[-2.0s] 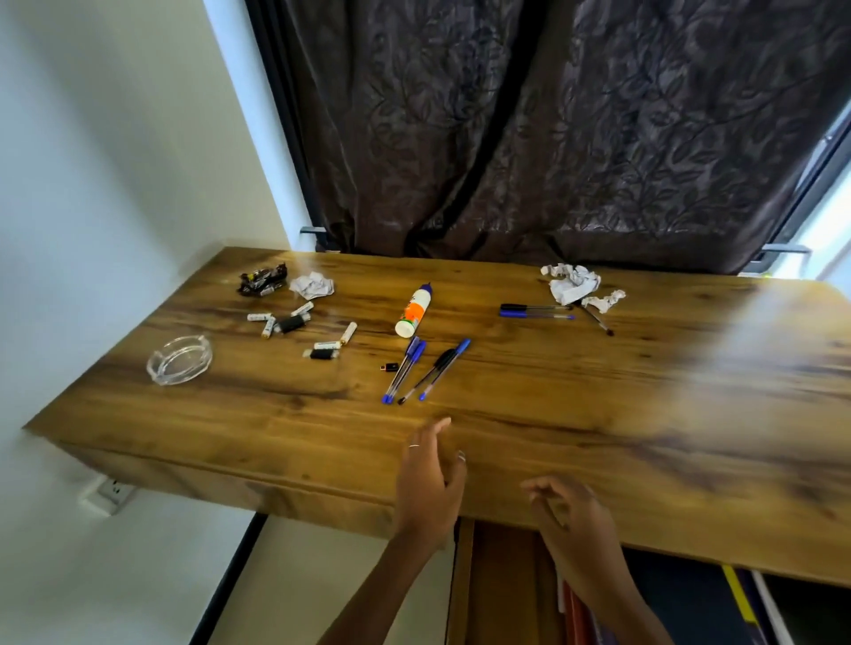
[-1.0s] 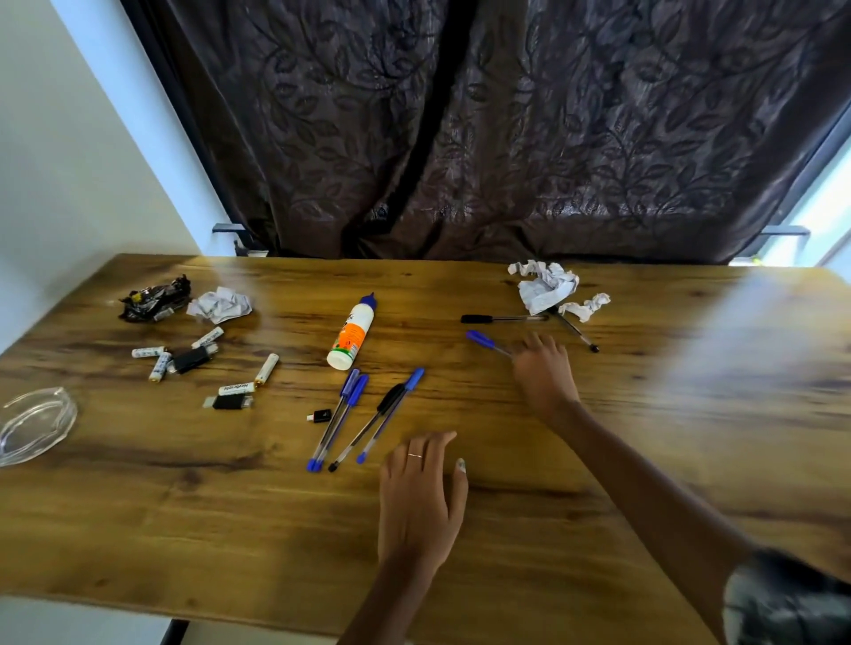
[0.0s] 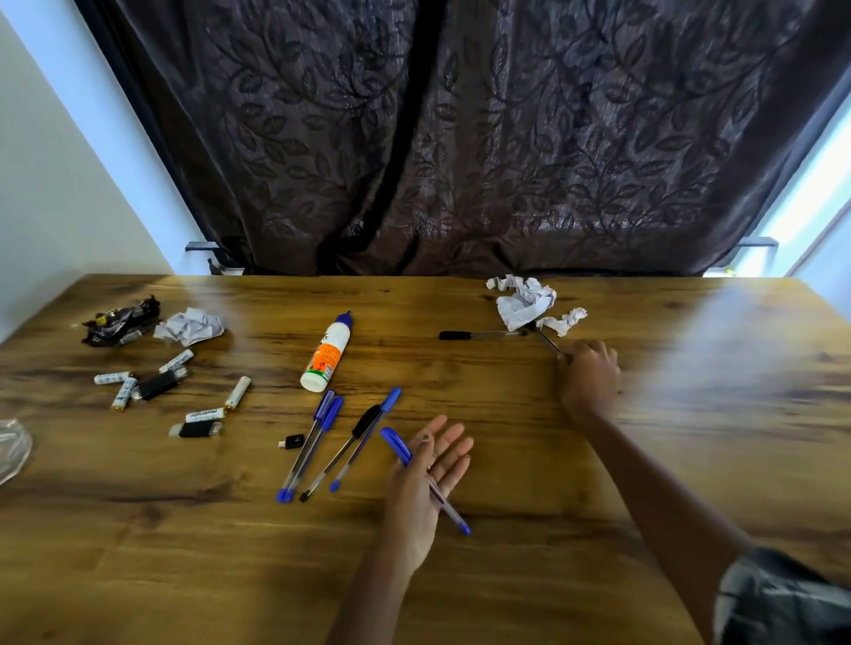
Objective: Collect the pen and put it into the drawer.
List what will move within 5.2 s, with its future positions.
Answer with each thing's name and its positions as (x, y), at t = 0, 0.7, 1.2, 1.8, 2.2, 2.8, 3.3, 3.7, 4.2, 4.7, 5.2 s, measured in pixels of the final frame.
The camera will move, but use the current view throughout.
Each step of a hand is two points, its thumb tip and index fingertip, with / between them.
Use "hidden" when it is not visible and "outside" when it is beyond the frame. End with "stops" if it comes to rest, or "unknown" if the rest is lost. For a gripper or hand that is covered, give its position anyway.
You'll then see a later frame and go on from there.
blue pen: (425, 481) (424, 484) (420, 488) (349, 510) (266, 568) (281, 574) (269, 572) (232, 590) (228, 596) (220, 597) (221, 593)
black pen: (549, 342) (430, 477) (426, 480) (358, 505) (277, 563) (291, 567) (280, 564) (245, 582) (239, 589) stops
black pen: (480, 334) (480, 334) (462, 359) (363, 500) (277, 559) (292, 567) (279, 563) (244, 582) (237, 591) (227, 591) (230, 588)
light blue pen: (366, 439) (366, 439) (366, 439) (366, 439) (377, 429) (422, 434) (311, 551) (279, 564) (278, 569) stops
black pen: (342, 451) (342, 451) (342, 451) (342, 451) (342, 451) (342, 451) (342, 451) (338, 450) (297, 515) (246, 574) (253, 569)
pair of blue pens: (310, 446) (310, 446) (310, 446) (310, 446) (310, 446) (310, 446) (310, 446) (310, 446) (310, 446) (310, 446) (327, 442)
left hand: (429, 437)/(446, 419) (430, 445)/(447, 430) (419, 438)/(443, 420) (364, 468)/(379, 441) (276, 521)/(303, 488) (289, 529)/(317, 495) (287, 526)/(311, 496) (253, 540)/(282, 496) (233, 556)/(286, 492) (227, 566)/(268, 505) (229, 558)/(273, 500)
right hand: (565, 356)/(571, 354) (460, 453)/(468, 476) (485, 379)/(475, 370) (404, 471)/(397, 481) (340, 482)/(333, 455) (415, 478)/(416, 458) (293, 560)/(297, 569) (309, 468)/(334, 466) (302, 543)/(306, 551) (295, 460)/(302, 466) (309, 467)/(348, 430)

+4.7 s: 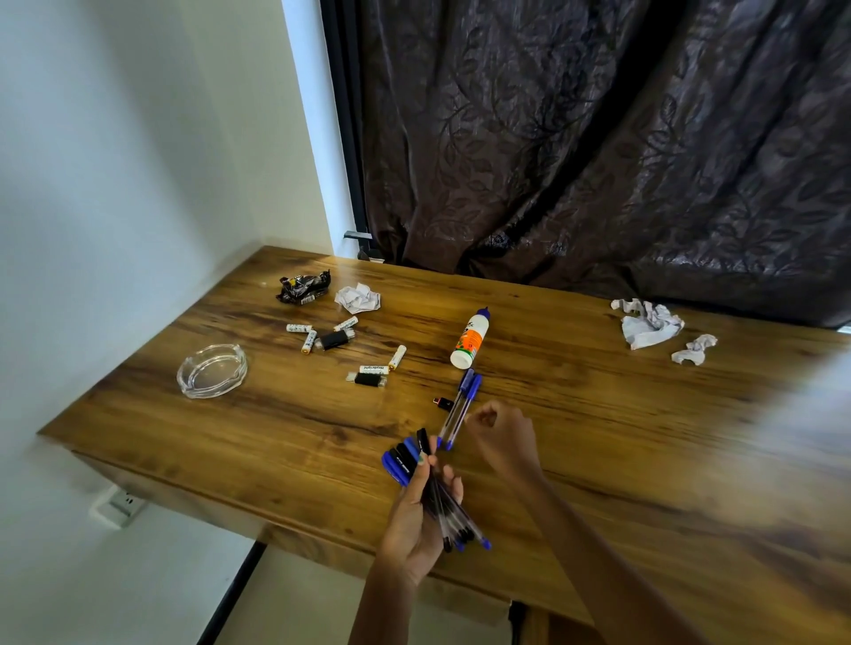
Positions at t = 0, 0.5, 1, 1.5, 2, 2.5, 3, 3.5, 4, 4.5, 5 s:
blue pen: (419, 499) (420, 496) (429, 498) (473, 555) outside outside outside outside outside hidden hidden
pair of blue pens: (459, 410) (475, 410) (525, 430) (524, 561) outside outside outside outside outside outside outside
left hand: (440, 472)/(443, 443) (443, 466)/(448, 441) (446, 466)/(455, 446) (514, 527)/(523, 504) outside outside outside outside outside outside outside
right hand: (465, 414)/(469, 420) (461, 427)/(492, 404) (521, 446)/(527, 447) (524, 592)/(529, 593) (655, 576)/(621, 583) outside outside outside outside outside outside

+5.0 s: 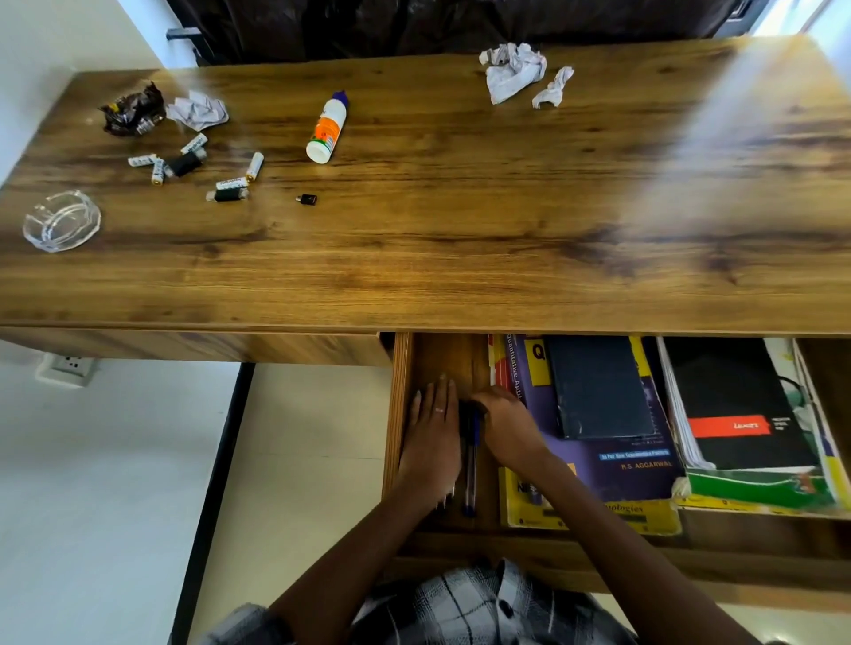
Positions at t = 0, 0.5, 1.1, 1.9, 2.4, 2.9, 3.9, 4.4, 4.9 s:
pair of blue pens: (472, 459) (466, 474) (464, 473) (459, 474) (453, 485) (451, 495) (539, 515) stops
wooden drawer with books: (621, 450) (621, 450) (621, 450) (621, 450) (621, 450) (621, 450) (621, 447) (597, 422) (588, 379)
left hand: (454, 425)/(448, 375) (435, 414)/(437, 415) (412, 393)/(388, 353) (427, 409)/(407, 358) (425, 407)/(408, 358) (426, 409)/(411, 360) (694, 601)/(640, 514) (684, 571)/(629, 485) (667, 456)/(616, 386)
right hand: (486, 419)/(467, 395) (475, 438)/(459, 422) (478, 439)/(471, 411) (482, 446)/(469, 410) (447, 441)/(442, 394) (440, 434)/(435, 394) (722, 596)/(689, 548) (733, 573)/(690, 520) (697, 456)/(683, 407)

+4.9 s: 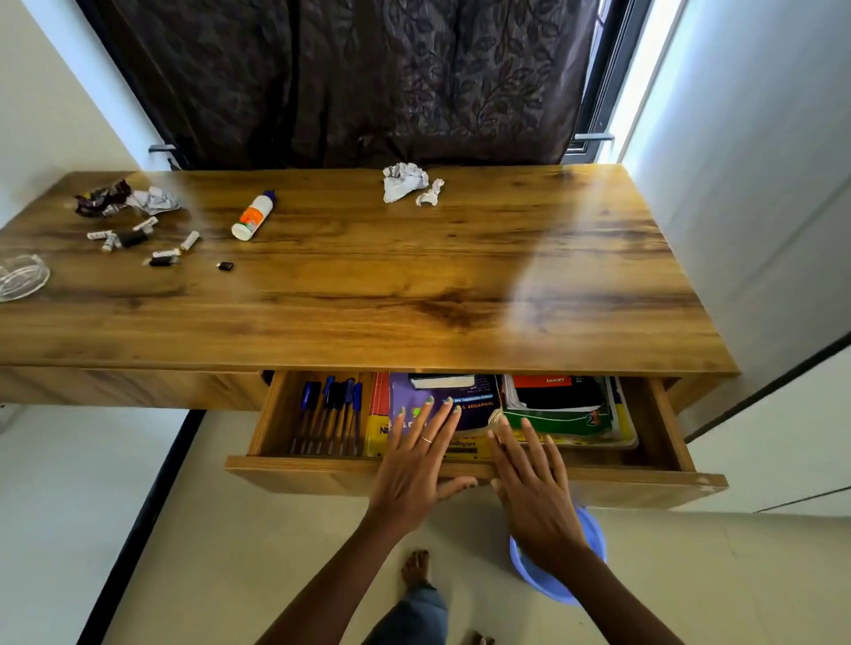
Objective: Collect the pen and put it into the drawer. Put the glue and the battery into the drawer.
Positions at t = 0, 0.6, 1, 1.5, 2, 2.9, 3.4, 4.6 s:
wooden drawer with books: (472, 428) (470, 411) (482, 405) (450, 403) stops
left hand: (477, 473)/(449, 416) (471, 405)/(458, 355) (464, 379)/(469, 344) (467, 380)/(468, 346) (409, 382)/(401, 348) (115, 410)/(105, 373) (85, 393)/(82, 356) (54, 384)/(65, 348)
right hand: (500, 472)/(499, 432) (494, 397)/(507, 360) (495, 375)/(497, 348) (495, 375)/(495, 349) (434, 380)/(430, 347) (180, 418)/(177, 380) (126, 403)/(118, 392) (170, 415)/(171, 405)

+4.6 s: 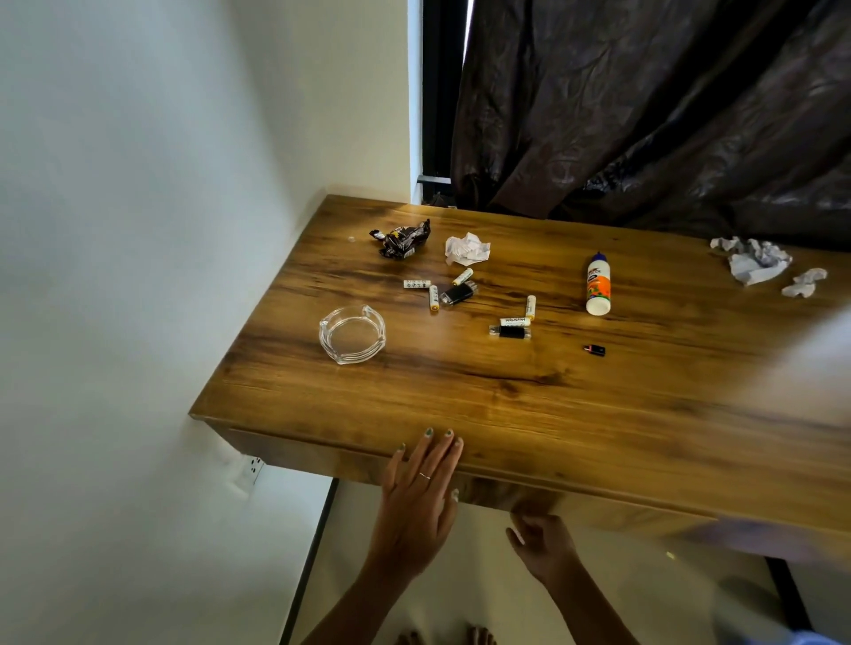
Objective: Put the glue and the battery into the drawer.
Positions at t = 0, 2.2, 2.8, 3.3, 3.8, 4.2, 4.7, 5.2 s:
plain wooden drawer: (445, 484) (414, 551) stops
white and orange glue bottle: (598, 285) (598, 285) (599, 281) (623, 274) (657, 525) (638, 592) (655, 587) (662, 596)

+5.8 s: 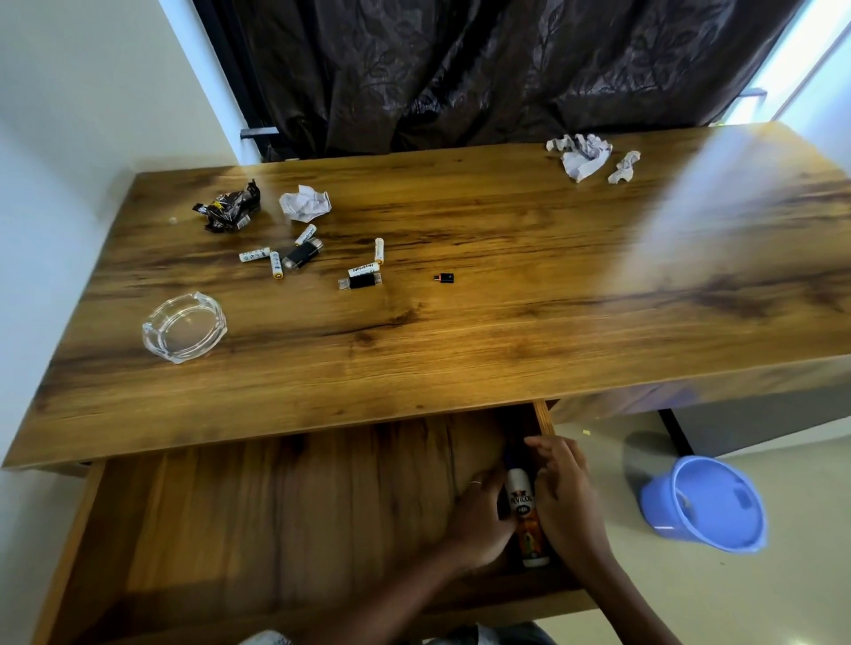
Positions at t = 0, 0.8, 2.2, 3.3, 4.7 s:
white and orange glue bottle: (525, 513) (496, 461) hidden hidden hidden
white battery: (379, 250) (379, 250) (314, 314) (262, 314) (188, 318)
white battery: (363, 269) (363, 269) hidden (267, 302) (185, 310)
white battery: (306, 234) (306, 234) (306, 234) hidden (205, 310)
left hand: (528, 509)/(513, 458) (376, 376)/(392, 366) (304, 296)/(315, 289) (243, 282)/(261, 276) (169, 304)/(172, 305)
right hand: (547, 473)/(527, 437) (429, 318)/(419, 312) (331, 259)/(317, 257) (276, 236)/(268, 236) (261, 243)/(251, 233)

